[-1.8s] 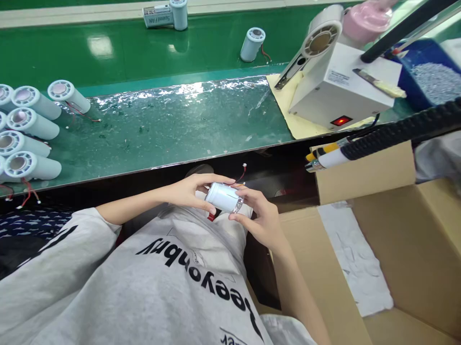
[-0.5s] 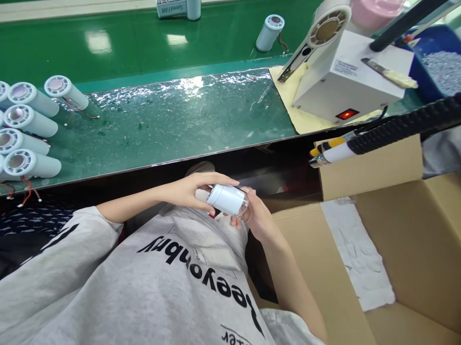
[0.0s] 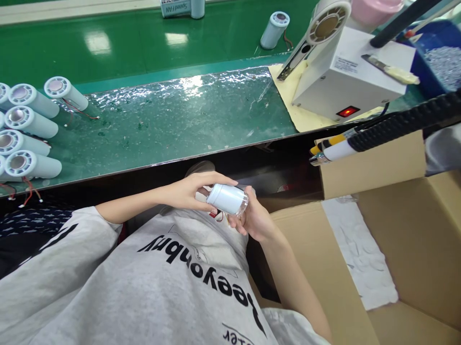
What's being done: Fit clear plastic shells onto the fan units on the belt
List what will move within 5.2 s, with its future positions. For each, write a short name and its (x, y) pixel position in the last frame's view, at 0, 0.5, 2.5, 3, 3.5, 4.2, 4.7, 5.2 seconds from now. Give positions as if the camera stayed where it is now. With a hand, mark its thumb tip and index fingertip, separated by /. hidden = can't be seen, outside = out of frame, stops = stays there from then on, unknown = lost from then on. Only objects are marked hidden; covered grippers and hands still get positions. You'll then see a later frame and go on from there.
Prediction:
light blue fan unit: (227, 198) (229, 197) (259, 31) stops
clear plastic shell: (237, 201) (234, 199) (257, 36) stops
light blue fan unit: (34, 166) (34, 166) hidden (23, 165) (119, 164) (220, 189) (224, 190) (226, 195)
clear plastic shell: hidden hidden hidden hidden (262, 203) (234, 193) (237, 194) (238, 198)
left hand: (219, 214)/(240, 187) (219, 216)/(240, 180) (62, 148)/(61, 148) (70, 165)/(52, 160) (147, 149)/(154, 153) (222, 206)/(231, 182) (222, 206)/(237, 175) (217, 215)/(239, 177)
right hand: (246, 181)/(217, 208) (234, 211)/(234, 185) unknown

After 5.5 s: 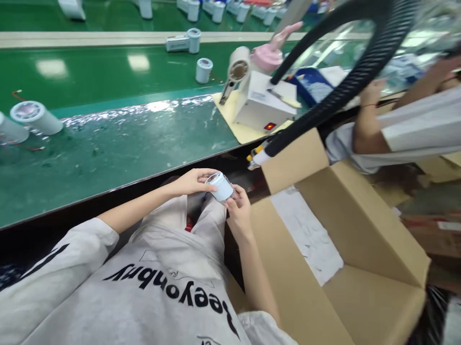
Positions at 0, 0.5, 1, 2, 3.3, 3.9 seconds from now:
light blue fan unit: (220, 186) (243, 174) (230, 198) (214, 222) stops
clear plastic shell: (225, 190) (246, 179) (239, 204) (225, 224) (222, 228) (217, 224)
left hand: (218, 194)/(223, 175) (247, 175)/(244, 167) (221, 209)/(222, 185) (204, 244)/(230, 207) (202, 242)/(224, 215) (202, 239)/(225, 207)
right hand: (227, 197)/(231, 187) (251, 182)/(245, 175) (235, 212)/(239, 195) (223, 240)/(228, 213) (232, 209)/(209, 243) (220, 239)/(216, 215)

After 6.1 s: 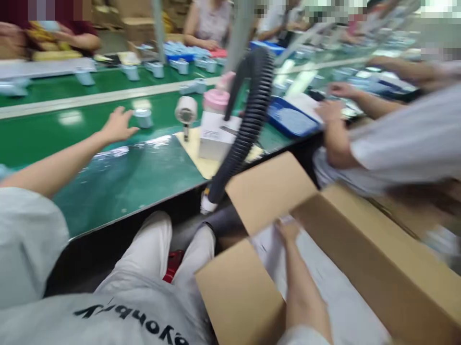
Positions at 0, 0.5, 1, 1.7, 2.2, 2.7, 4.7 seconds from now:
light blue fan unit: hidden outside (63, 236) (134, 261) (132, 263) (126, 275) (169, 233)
clear plastic shell: hidden hidden (158, 271) (145, 263) (143, 269) (137, 279) hidden
left hand: (147, 128)/(134, 116) outside (58, 213)/(82, 224) (131, 286)/(149, 248) (120, 290)/(148, 243) (111, 306)/(140, 256) (173, 213)/(176, 228)

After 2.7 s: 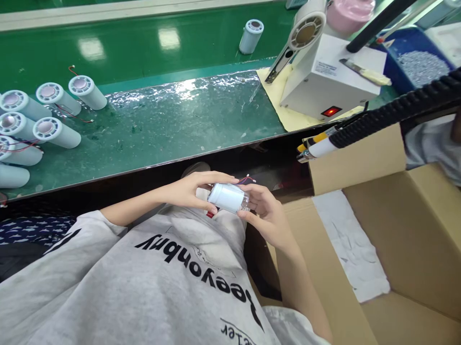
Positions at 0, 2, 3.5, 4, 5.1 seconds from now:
light blue fan unit: (226, 197) (242, 175) (229, 188) (231, 196) (241, 200)
clear plastic shell: (239, 201) outside hidden hidden hidden
clear plastic shell: hidden hidden (353, 232) (253, 192) (252, 204)
left hand: (218, 216)/(240, 184) (246, 158)/(256, 171) (237, 172)/(238, 185) (243, 199)/(242, 195) (234, 219)/(259, 187)
right hand: (235, 211)/(239, 191) outside (366, 226)/(357, 236) (241, 201)/(240, 190) (246, 217)/(253, 198)

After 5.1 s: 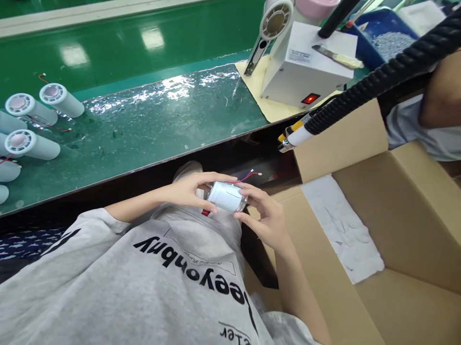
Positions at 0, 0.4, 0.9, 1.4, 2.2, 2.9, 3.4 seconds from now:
light blue fan unit: (225, 196) (225, 200) (226, 201) (226, 202) (227, 203) (223, 208) (223, 203)
clear plastic shell: (236, 199) (236, 202) (238, 205) (237, 205) (232, 204) (227, 210) (227, 204)
left hand: (219, 216)/(241, 182) (218, 216)/(242, 184) (217, 217)/(241, 185) (215, 219)/(239, 189) (215, 220)/(241, 186) (209, 224)/(233, 189) (218, 206)/(233, 191)
right hand: (232, 213)/(236, 193) (237, 209)/(238, 190) (246, 194)/(237, 193) (244, 183)/(223, 202) (238, 217)/(233, 192) (226, 223)/(226, 197) (229, 219)/(230, 188)

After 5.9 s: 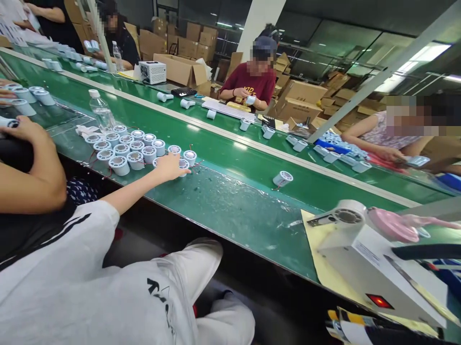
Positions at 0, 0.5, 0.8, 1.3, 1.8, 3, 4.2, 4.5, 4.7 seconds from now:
light blue fan unit: (183, 167) (216, 221) (226, 275) (236, 287) (242, 293) (239, 300) (241, 305) stops
clear plastic shell: hidden outside (255, 283) (250, 303) (253, 310) (250, 316) (247, 312) stops
left hand: (189, 171)/(178, 161) (225, 210)/(219, 221) (241, 280)/(236, 282) (227, 305)/(251, 290) (232, 308)/(261, 291) (221, 312)/(260, 301) (223, 310)/(263, 295) (223, 312)/(257, 290) (228, 314)/(258, 298)

